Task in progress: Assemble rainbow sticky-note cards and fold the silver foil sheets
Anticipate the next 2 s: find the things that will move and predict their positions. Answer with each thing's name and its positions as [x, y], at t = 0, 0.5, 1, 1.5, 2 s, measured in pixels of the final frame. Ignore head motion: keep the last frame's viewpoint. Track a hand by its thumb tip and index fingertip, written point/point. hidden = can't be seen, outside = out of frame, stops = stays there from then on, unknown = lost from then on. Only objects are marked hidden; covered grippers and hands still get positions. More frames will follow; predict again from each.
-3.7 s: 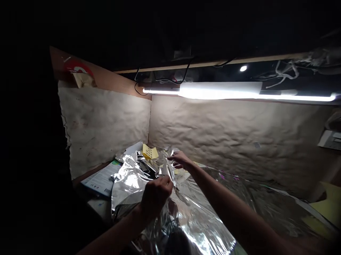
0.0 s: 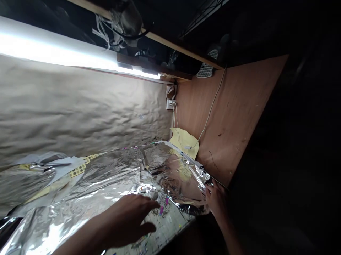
large silver foil sheet: [109, 186] [119, 183] [119, 182] [115, 182] [111, 184]
left hand: [156, 219]/[164, 207] [195, 165]/[191, 176] [177, 167]/[176, 172] [170, 164]/[162, 172] [176, 169]/[171, 175]
right hand: [208, 188]/[205, 185] [193, 188]/[205, 166] [193, 191]/[197, 173] [173, 197]/[169, 184] [177, 167]/[175, 166]

